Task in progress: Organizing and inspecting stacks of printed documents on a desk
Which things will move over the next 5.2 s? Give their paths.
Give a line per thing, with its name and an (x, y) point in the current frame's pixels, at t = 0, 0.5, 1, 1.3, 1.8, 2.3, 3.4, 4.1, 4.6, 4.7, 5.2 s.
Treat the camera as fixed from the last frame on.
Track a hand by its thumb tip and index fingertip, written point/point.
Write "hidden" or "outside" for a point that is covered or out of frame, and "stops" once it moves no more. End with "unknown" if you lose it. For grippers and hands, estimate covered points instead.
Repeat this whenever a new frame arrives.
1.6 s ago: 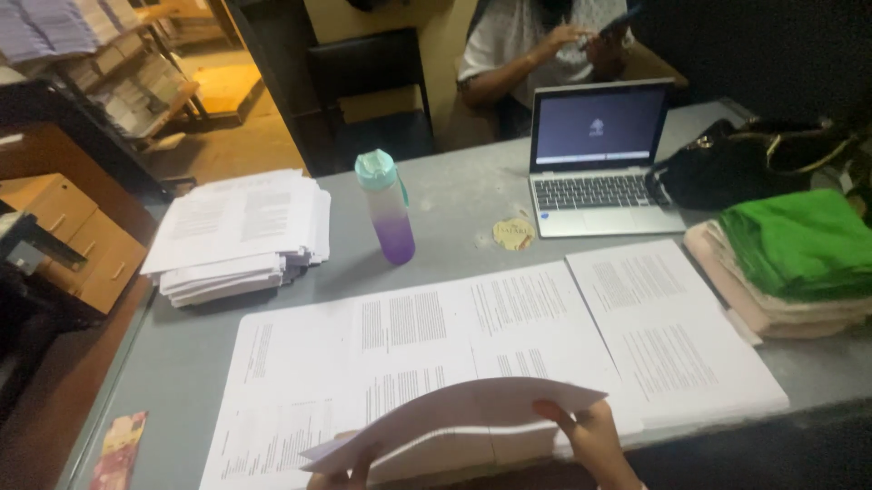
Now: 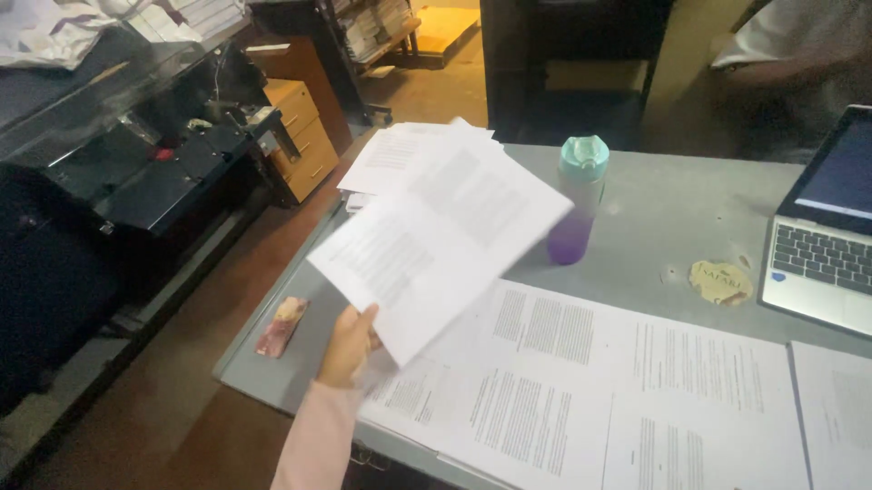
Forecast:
set of printed sheets: (439, 238) (418, 168) stops
set of printed sheets: (838, 422) (838, 422) (838, 422) (838, 422) outside outside (714, 442) (553, 371) (545, 379) (549, 377) (558, 368)
left hand: (377, 302)/(380, 298) (411, 211)/(391, 203) (412, 213)/(398, 199) (492, 287)/(504, 281) outside outside (615, 486)/(617, 467) (443, 438)/(458, 419) (440, 415)/(445, 389) (443, 418)/(441, 380) (371, 372)/(372, 346)

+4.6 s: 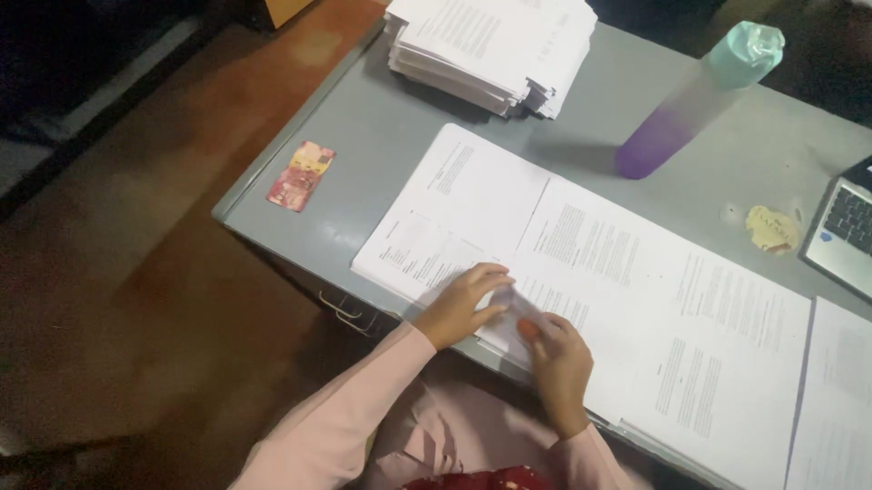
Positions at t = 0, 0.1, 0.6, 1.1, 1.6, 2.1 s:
set of printed sheets: (572, 286) (576, 285) (596, 282) (445, 215) (455, 211) (564, 259)
left hand: (504, 307)/(513, 282) (512, 311)/(510, 273) (434, 252)/(441, 223) (378, 245)/(377, 225) (389, 225)/(383, 219) (473, 310)/(514, 261)
right hand: (524, 327)/(524, 319) (535, 331)/(535, 319) (563, 318)/(566, 313) (375, 273)/(391, 251) (418, 231)/(440, 242) (594, 316)/(633, 278)

